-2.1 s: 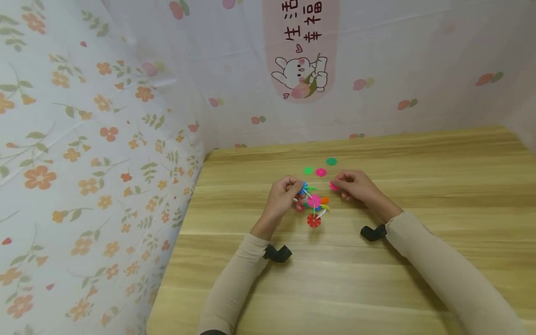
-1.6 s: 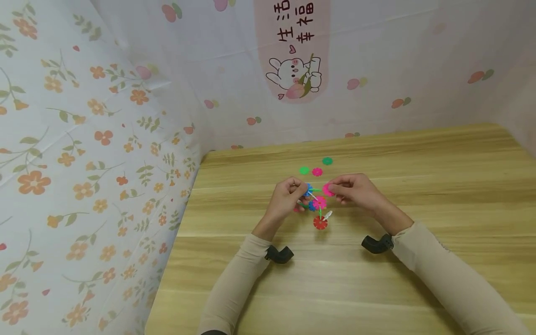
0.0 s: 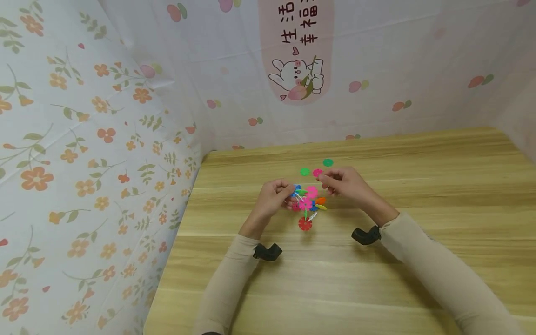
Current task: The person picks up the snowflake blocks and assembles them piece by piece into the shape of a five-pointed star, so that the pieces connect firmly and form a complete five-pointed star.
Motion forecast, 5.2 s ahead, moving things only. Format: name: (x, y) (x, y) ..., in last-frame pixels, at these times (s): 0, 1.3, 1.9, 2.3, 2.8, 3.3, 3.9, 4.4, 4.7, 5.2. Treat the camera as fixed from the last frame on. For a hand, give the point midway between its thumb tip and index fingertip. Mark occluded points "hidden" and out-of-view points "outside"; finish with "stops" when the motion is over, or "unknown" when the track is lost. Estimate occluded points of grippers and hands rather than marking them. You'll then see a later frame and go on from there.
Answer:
large multicolor snowflake block assembly: (305, 206) (292, 212) (291, 213) (293, 213) (302, 210) (305, 204) stops
pink snowflake disc: (312, 193) (301, 202) (301, 203) (303, 202) (310, 199) (311, 192) stops
white, blue and green snowflake unit: (299, 191) (299, 191) (296, 195) (305, 183) (321, 174) stops
left hand: (298, 190) (289, 197) (288, 197) (290, 196) (297, 194) (297, 188) (309, 189) stops
right hand: (322, 180) (299, 183) (298, 192) (311, 180) (329, 175) (326, 178) (322, 176) (320, 180) (320, 180) (323, 183)

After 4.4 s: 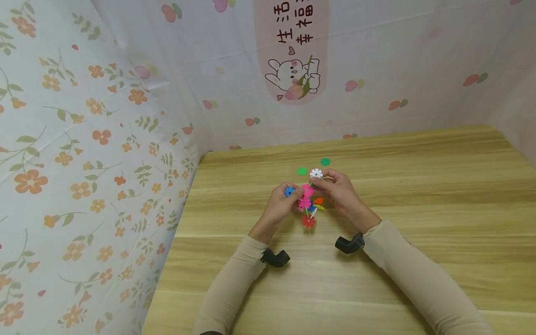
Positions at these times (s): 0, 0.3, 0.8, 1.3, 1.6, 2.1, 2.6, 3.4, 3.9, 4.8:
large multicolor snowflake block assembly: (304, 203) (305, 203) (306, 204) (307, 204) (312, 208) (314, 219) (314, 218) (312, 214) stops
pink snowflake disc: (307, 191) (307, 191) (309, 192) (310, 191) (313, 195) (311, 209) (308, 211) (304, 208) (305, 206) (307, 205)
white, blue and green snowflake unit: (316, 175) (317, 175) (317, 177) (318, 177) (318, 179) (310, 191) (303, 192) (296, 192) stops
pink snowflake disc: (314, 172) (314, 172) (314, 172) (314, 172) (314, 172) (314, 172) (314, 172) (314, 172) (315, 173) (324, 187)
right hand: (317, 179) (317, 180) (321, 182) (323, 184) (320, 183) (313, 190) (309, 186) (318, 170) (319, 174) (327, 186)

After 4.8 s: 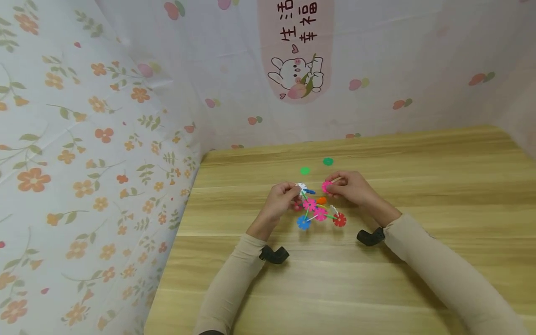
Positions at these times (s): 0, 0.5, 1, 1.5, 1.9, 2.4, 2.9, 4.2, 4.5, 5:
large multicolor snowflake block assembly: (317, 212) (322, 212) (326, 211) (313, 209) (301, 211) (286, 213) (288, 215) (293, 215) (304, 214) (312, 212)
pink snowflake disc: (310, 205) (314, 205) (319, 206) (306, 206) (291, 206) (277, 209) (279, 210) (285, 211) (296, 210) (304, 209)
white, blue and green snowflake unit: (301, 189) (303, 189) (306, 192) (295, 189) (280, 188) (270, 191) (272, 192) (279, 193) (288, 191) (294, 192)
pink snowflake disc: (327, 187) (325, 192) (324, 194) (312, 194) (302, 195) (287, 198) (289, 199) (295, 200) (305, 198) (311, 198)
pink, green and white snowflake unit: (299, 206) (299, 206) (299, 206) (299, 206) (299, 206) (299, 206) (299, 205) (310, 189) (314, 186) (313, 183)
left hand: (304, 190) (307, 191) (310, 194) (305, 190) (293, 190) (277, 193) (279, 194) (285, 194) (293, 193) (304, 191)
right hand: (329, 185) (327, 191) (326, 192) (316, 190) (320, 176) (309, 186) (301, 194) (313, 182) (318, 178) (318, 179)

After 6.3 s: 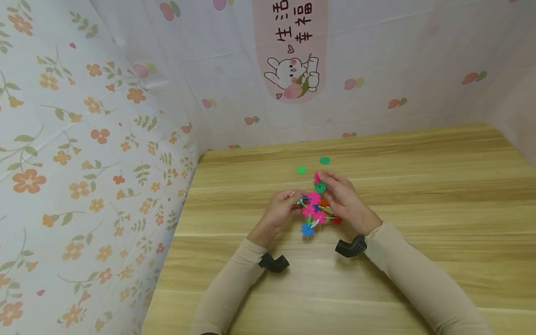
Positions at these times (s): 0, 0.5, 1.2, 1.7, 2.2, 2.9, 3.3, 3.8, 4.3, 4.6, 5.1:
pink snowflake disc: (308, 211) (307, 211) (306, 208) (305, 205) (308, 206) (308, 203) (307, 202) (316, 213) (314, 225) (307, 224) (305, 225)
white, blue and green snowflake unit: (295, 196) (294, 197) (292, 195) (289, 193) (292, 194) (291, 191) (293, 192) (297, 211) (295, 226) (288, 227) (286, 227)
pink snowflake disc: (314, 198) (313, 200) (311, 196) (308, 195) (311, 193) (310, 191) (308, 189) (310, 198) (305, 211) (298, 212) (296, 212)
pink, green and white snowflake unit: (319, 182) (316, 185) (321, 187) (319, 186) (321, 181) (318, 180) (316, 175) (309, 182) (303, 194) (294, 196) (292, 196)
left hand: (308, 194) (307, 195) (305, 192) (303, 191) (306, 191) (304, 187) (302, 187) (304, 185) (303, 192) (295, 193) (293, 193)
right hand: (322, 172) (320, 176) (324, 182) (321, 182) (323, 178) (322, 175) (319, 177) (315, 185) (308, 191) (314, 163) (305, 164)

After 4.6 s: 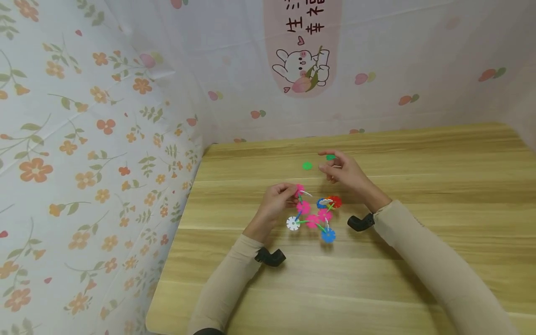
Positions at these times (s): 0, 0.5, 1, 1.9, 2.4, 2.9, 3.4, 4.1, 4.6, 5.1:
pink snowflake disc: (313, 221) (310, 222) (310, 223) (311, 221) (319, 218) (322, 218) (320, 218) (320, 216) (323, 217) (325, 217)
white, blue and green snowflake unit: (293, 223) (291, 223) (290, 224) (291, 223) (300, 222) (302, 221) (300, 220) (301, 219) (305, 219) (305, 220)
pink snowflake disc: (304, 208) (302, 209) (301, 208) (302, 208) (309, 205) (312, 205) (310, 204) (310, 203) (313, 203) (314, 204)
light green snowflake disc: (307, 167) (307, 167) (306, 165) (318, 175) (326, 186) (325, 192) stops
right hand: (322, 160) (312, 161) (309, 164) (322, 177) (330, 183) (330, 189) stops

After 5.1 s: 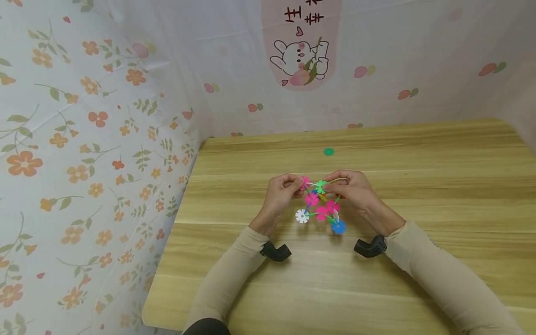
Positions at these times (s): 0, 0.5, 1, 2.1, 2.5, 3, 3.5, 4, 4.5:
large multicolor snowflake block assembly: (322, 207) (316, 210) (305, 216) (303, 216) (305, 215) (299, 214) (293, 215) (293, 215) (299, 212)
pink snowflake disc: (322, 213) (315, 217) (300, 225) (298, 224) (300, 223) (295, 222) (288, 224) (288, 223) (294, 221)
white, blue and green snowflake unit: (302, 216) (297, 218) (282, 222) (281, 221) (282, 221) (277, 220) (272, 221) (271, 220) (277, 218)
pink snowflake disc: (312, 200) (309, 204) (296, 212) (294, 211) (295, 211) (289, 209) (283, 212) (284, 210) (289, 208)
pink, green and white snowflake unit: (305, 184) (300, 187) (295, 191) (292, 191) (294, 191) (287, 190) (281, 191) (282, 191) (286, 189)
light green snowflake disc: (321, 187) (317, 191) (309, 202) (307, 202) (308, 201) (301, 200) (297, 201) (297, 201) (302, 198)
orange, blue and yellow snowflake unit: (320, 195) (320, 195) (320, 195) (319, 194) (317, 184) (300, 190) (297, 185) (302, 184) (317, 184)
left hand: (306, 182) (313, 190) (305, 198) (303, 198) (304, 198) (298, 198) (293, 199) (292, 198) (298, 196)
right hand: (326, 184) (323, 188) (329, 175) (322, 195) (323, 185) (318, 179) (299, 185) (304, 188) (321, 186)

